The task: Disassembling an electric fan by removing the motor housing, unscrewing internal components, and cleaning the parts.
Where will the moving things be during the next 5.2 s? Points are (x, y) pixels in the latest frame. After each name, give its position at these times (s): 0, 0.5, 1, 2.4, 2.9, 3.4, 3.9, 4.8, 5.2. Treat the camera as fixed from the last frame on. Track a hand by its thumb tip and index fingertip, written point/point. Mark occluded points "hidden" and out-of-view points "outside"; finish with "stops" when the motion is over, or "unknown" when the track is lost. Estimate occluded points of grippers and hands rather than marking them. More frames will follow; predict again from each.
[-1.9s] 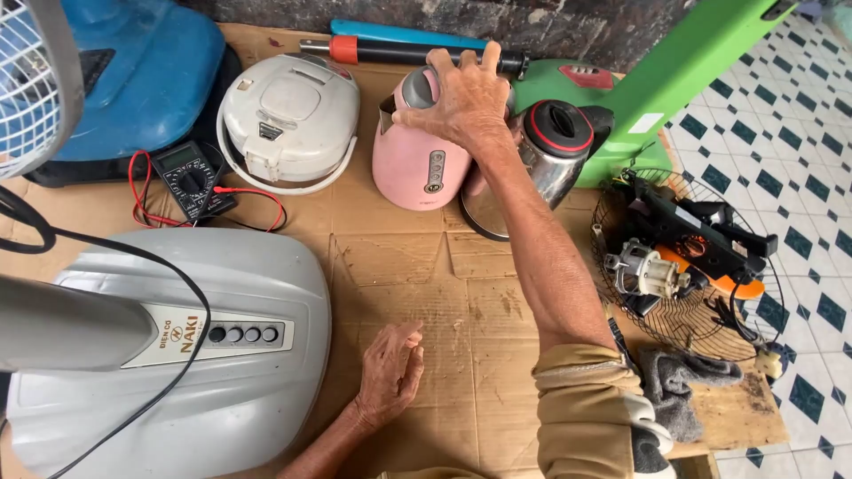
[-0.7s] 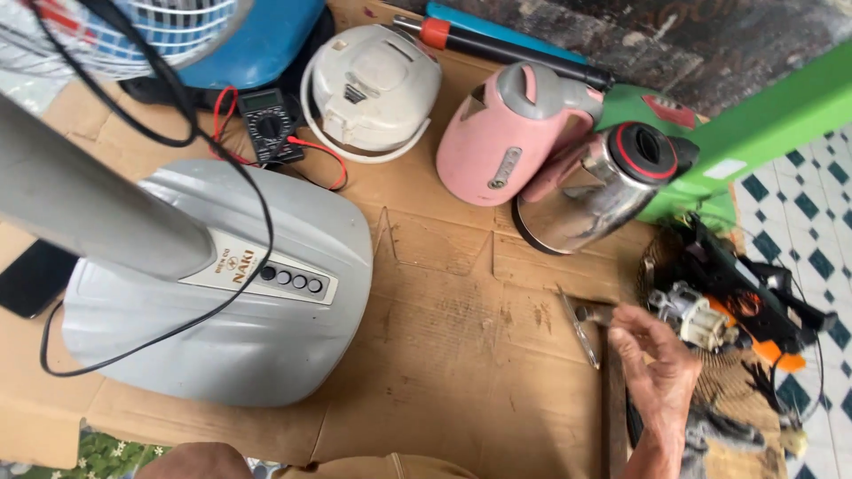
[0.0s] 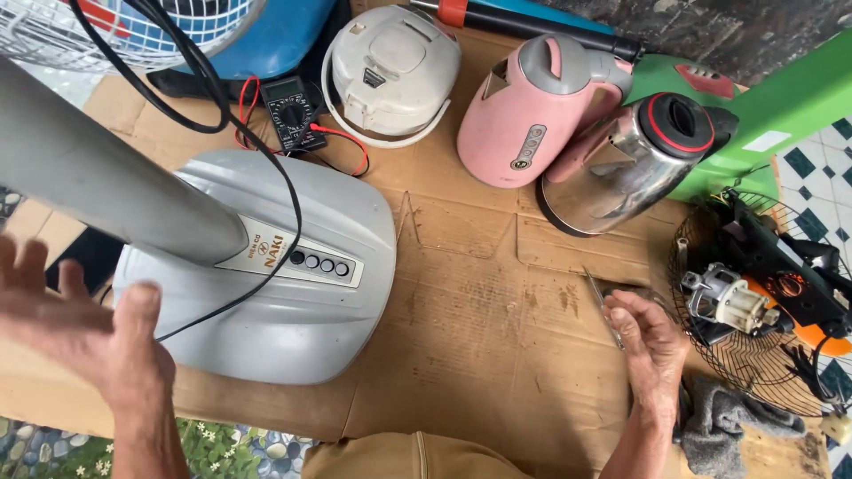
grey pedestal fan with orange blades: (133, 193) (110, 176) (73, 165) (184, 143) (297, 99) (309, 89) (418, 128) (486, 239) (485, 254)
left hand: (139, 283)/(4, 240) (138, 187)/outside (141, 189)/outside (273, 156)/(53, 54) (354, 124)/outside (329, 128)/outside (353, 160)/(286, 48) (377, 191)/(401, 189) (369, 224)/(393, 217)
right hand: (618, 311)/(620, 294) (606, 297)/(607, 275) (600, 283)/(604, 269) unknown

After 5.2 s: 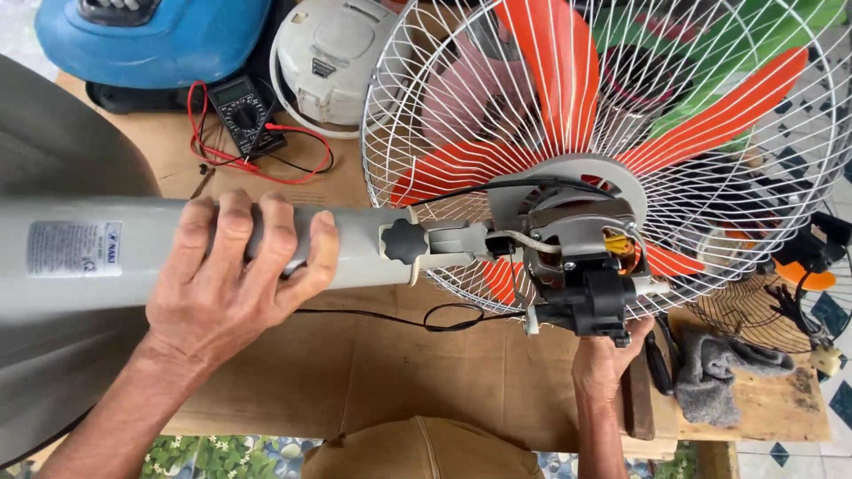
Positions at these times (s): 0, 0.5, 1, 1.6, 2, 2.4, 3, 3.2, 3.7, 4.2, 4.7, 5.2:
grey pedestal fan with orange blades: (446, 237) (443, 218) (443, 212) (443, 217) (461, 218) (476, 223) (484, 227) (484, 227) (493, 225) (496, 208) (491, 206) (492, 202)
clear-handled tester screwdriver: hidden hidden hidden hidden hidden hidden (663, 332) (723, 350) (840, 389) (829, 293) (825, 287) (746, 269)
left hand: (295, 226)/(318, 216) (305, 203)/(323, 183) (291, 206)/(321, 166) (336, 258)/(340, 155) (407, 276)/(358, 158) (426, 254)/(378, 167) (449, 242)/(419, 197) (457, 265)/(437, 226) (582, 338)/(577, 253) (579, 306)/(574, 229) (575, 304)/(568, 224) (577, 300)/(570, 220)
right hand: (634, 319)/(624, 288) (590, 314)/(633, 301) (593, 310)/(627, 296) (592, 309)/(644, 289) (698, 332)/(697, 321) (615, 318)/(629, 314) (663, 338)/(671, 333) (732, 361)/(741, 364) outside (830, 353)/outside (815, 336)/outside (680, 307)/(720, 288)

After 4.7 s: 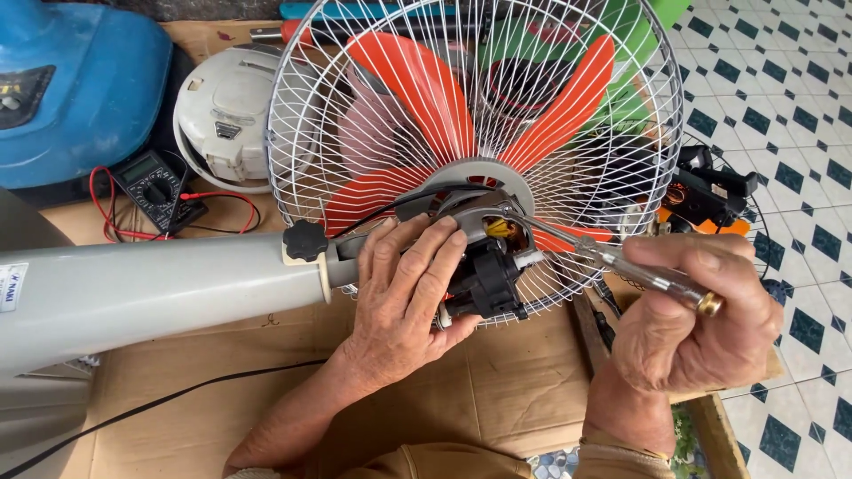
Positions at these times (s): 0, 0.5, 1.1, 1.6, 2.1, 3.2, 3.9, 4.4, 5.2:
grey pedestal fan with orange blades: (386, 237) (386, 233) (382, 224) (379, 222) (381, 217) (381, 220) (380, 223) (379, 225) (389, 231)
clear-handled tester screwdriver: (623, 266) (556, 265) (526, 238) (528, 233) (578, 246) (580, 263) (599, 252) (589, 241) (607, 253)
left hand: (483, 313)/(461, 238) (484, 308)/(461, 235) (479, 306)/(459, 232) (482, 309)/(458, 230) (481, 311)/(458, 231) (475, 316)/(454, 232) (475, 315)/(454, 232) (476, 359)/(441, 233) (475, 196)/(518, 187)
right hand: (669, 300)/(691, 259) (552, 300)/(576, 276) (647, 324)/(609, 266) (540, 299)/(532, 260) (596, 274)/(641, 263) (598, 277)/(627, 303) (660, 313)/(672, 276) (640, 290)/(656, 281) (603, 275)/(722, 292)

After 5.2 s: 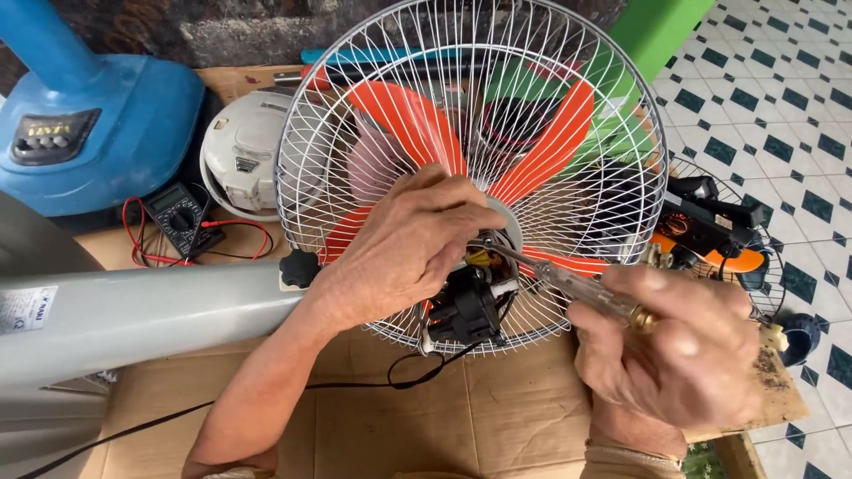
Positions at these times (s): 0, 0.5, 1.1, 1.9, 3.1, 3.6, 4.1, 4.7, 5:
grey pedestal fan with orange blades: (382, 263) (381, 259) (377, 255) stops
clear-handled tester screwdriver: (579, 287) (574, 278) (592, 304) (580, 288) (563, 290) (581, 300) (575, 310) (593, 310) (569, 293)
left hand: (465, 231)/(505, 223) (476, 252)/(507, 238) (494, 230)/(502, 244) (482, 230)/(501, 238) (537, 304)/(550, 272) (547, 308)/(552, 279) (553, 309)/(555, 301) (505, 246)/(539, 234) (495, 239)/(514, 232)
right hand: (583, 308)/(673, 328) (581, 307)/(628, 314) (602, 312)/(655, 333) (613, 309)/(658, 343) (574, 346)/(621, 340) (570, 334)/(627, 329) (554, 336)/(606, 347) (617, 331)/(673, 334) (600, 317)/(644, 308)

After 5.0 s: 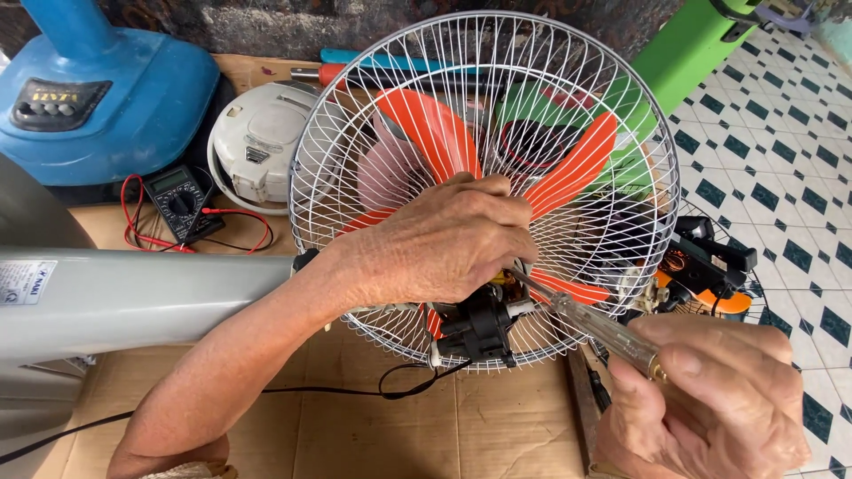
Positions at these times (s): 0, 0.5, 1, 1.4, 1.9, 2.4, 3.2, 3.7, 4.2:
clear-handled tester screwdriver: (594, 326) (584, 320) (588, 325) (584, 323) (575, 320) (578, 322) (595, 317) stops
left hand: (514, 261)/(531, 256) (514, 257)/(518, 264) (518, 259)/(520, 267) (517, 258)/(521, 265) (537, 291)/(534, 289) (547, 290)/(542, 295) (496, 253)/(520, 254) (507, 252)/(520, 261) (510, 253)/(520, 258)
right hand: (623, 353)/(672, 350) (606, 355)/(651, 350) (612, 359)/(655, 358) (620, 359)/(649, 359) (606, 344)/(623, 341) (596, 355)/(634, 342) (618, 344)/(665, 338) (627, 342)/(673, 345) (619, 347)/(678, 345)

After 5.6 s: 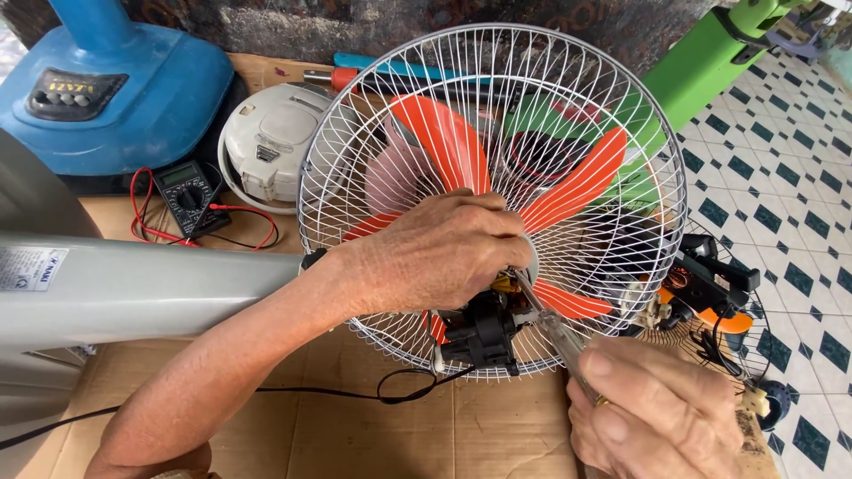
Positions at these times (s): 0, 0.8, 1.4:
right hand: (596, 418)/(601, 354) (585, 411)/(613, 372) (586, 431)/(594, 358)

